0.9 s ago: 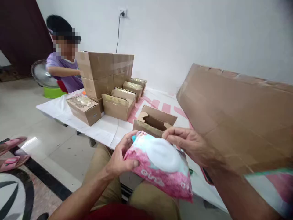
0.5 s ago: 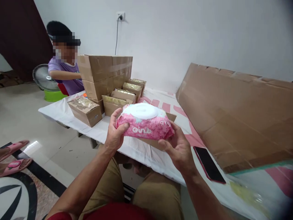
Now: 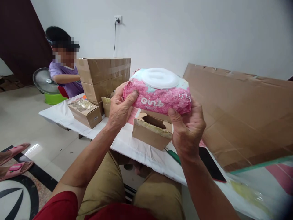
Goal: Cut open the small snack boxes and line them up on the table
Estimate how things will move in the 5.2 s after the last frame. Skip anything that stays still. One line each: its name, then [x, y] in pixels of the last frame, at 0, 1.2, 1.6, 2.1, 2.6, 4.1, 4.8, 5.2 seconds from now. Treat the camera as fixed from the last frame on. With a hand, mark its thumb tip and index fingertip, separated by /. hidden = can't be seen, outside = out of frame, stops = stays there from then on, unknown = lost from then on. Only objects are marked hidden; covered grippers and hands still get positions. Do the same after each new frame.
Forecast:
pink wet wipes pack: [157, 92] [114, 121] [114, 120] [121, 112] [125, 106] hidden hidden hidden
small empty cardboard box: [153, 129] [153, 129] [153, 129] [153, 129] [153, 129] [120, 105] stops
small cardboard box with torn corrugated flap: [86, 112] [86, 112] [86, 112] [86, 112] [86, 112] [86, 112] [89, 111] [110, 125]
left hand: [137, 92]/[134, 83] [110, 125]/[104, 118] [116, 126]/[113, 118] [123, 116]/[120, 109] [127, 111]/[124, 104] [115, 113]/[109, 110] [72, 100]/[71, 103] [90, 120]/[91, 124]
right hand: [167, 109]/[183, 93] [120, 128]/[121, 123] [123, 133]/[122, 125] [123, 133]/[124, 124] [123, 134]/[123, 126] [126, 117]/[127, 112] [99, 113]/[101, 109] [125, 121]/[122, 120]

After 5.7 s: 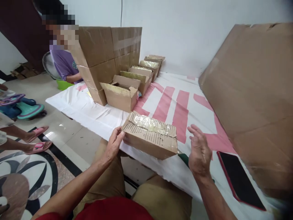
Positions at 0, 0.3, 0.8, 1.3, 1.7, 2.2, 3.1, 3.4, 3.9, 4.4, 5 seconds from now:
small cardboard box with torn corrugated flap: [150, 135] [147, 134] [146, 136] [148, 135] [149, 135] [147, 134] [144, 133] [145, 133] [147, 133] stops
green-handled knife: [184, 159] [184, 159] [184, 159] [187, 160] [199, 159] [152, 129] [148, 127] [154, 129] [158, 130] [210, 150] [192, 168]
left hand: [124, 130]/[125, 127] [123, 124]/[123, 119] [122, 125]/[126, 123] [132, 122]/[135, 117] [130, 122]/[136, 115] [132, 121]/[136, 115] [132, 122]/[136, 115] [131, 122]/[135, 116] [133, 123]/[135, 116] [133, 124]/[135, 116] [131, 127]/[127, 117]
right hand: [193, 135]/[185, 125] [155, 122]/[150, 124] [143, 116]/[140, 118] [188, 161]/[188, 156] [201, 164]/[197, 160] [154, 130]/[153, 130] [151, 129]/[156, 132] [159, 132]/[163, 134] [161, 132]/[163, 134] [209, 152]/[202, 146] [174, 132]/[167, 128]

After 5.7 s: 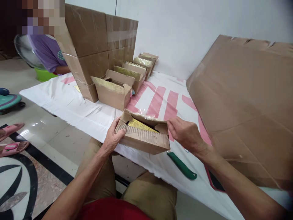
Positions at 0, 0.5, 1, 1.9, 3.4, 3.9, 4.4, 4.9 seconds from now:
small cardboard box with torn corrugated flap: [143, 133] [144, 134] [143, 132] [144, 133] [144, 142] [143, 139] [146, 137] [143, 138]
small cardboard box with shiny tape: hidden hidden hidden hidden [83, 101] [83, 101] [83, 101] [75, 99]
left hand: [126, 128]/[123, 117] [137, 110]/[132, 109] [138, 109]/[132, 109] [145, 107]/[142, 108] [126, 149]/[132, 140] [121, 134]/[124, 136] [117, 137]/[124, 129] [88, 111]/[93, 111]
right hand: [170, 123]/[168, 127] [169, 113]/[166, 119] [147, 107]/[144, 109] [154, 110]/[149, 106] [157, 152]/[151, 147] [155, 144]/[150, 147] [151, 133]/[148, 129] [147, 135]/[143, 126]

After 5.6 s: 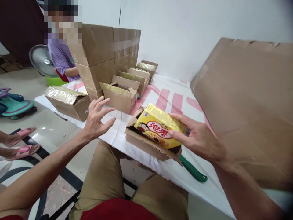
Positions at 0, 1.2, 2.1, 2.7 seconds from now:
yellow snack box: [160, 127] [235, 27] [106, 112] [113, 109]
left hand: [113, 117]/[114, 111] [177, 32]/[158, 20] [100, 117]/[97, 112] [109, 112]/[104, 104]
right hand: [170, 130]/[165, 115] [277, 40]/outside [115, 117]/[118, 106] [115, 120]/[123, 111]

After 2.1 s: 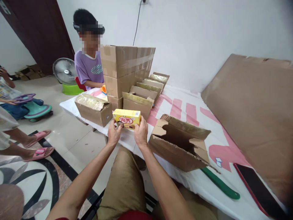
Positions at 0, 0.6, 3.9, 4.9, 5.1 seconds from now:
small cardboard box with torn corrugated flap: [180, 144] [180, 144] [142, 106] stops
yellow snack box: [126, 119] [132, 116] hidden hidden hidden
small cardboard box with shiny tape: [93, 109] [93, 109] [93, 109] [98, 109] [114, 119]
left hand: [121, 124]/[117, 119] [127, 119]/[122, 111] [142, 116]/[131, 108] [80, 99]/[79, 104] [96, 112]/[95, 116]
right hand: [137, 124]/[139, 114] [135, 128]/[143, 119] [149, 117]/[150, 113] [111, 114]/[112, 105] [128, 122]/[128, 114]

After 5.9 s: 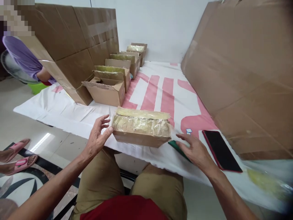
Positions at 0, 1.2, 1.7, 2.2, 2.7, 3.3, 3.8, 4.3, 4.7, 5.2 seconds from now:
green-handled knife: [176, 147] hidden hidden hidden [150, 119] [173, 120] [147, 119] [195, 119] [173, 140] [183, 149]
left hand: [113, 126]/[109, 116] [122, 121]/[123, 109] [122, 120]/[124, 108] [121, 121]/[126, 109] [120, 124]/[125, 112] [121, 123]/[125, 111] [120, 124]/[125, 111] [121, 121]/[125, 113] [122, 127]/[123, 120] [121, 126]/[117, 115]

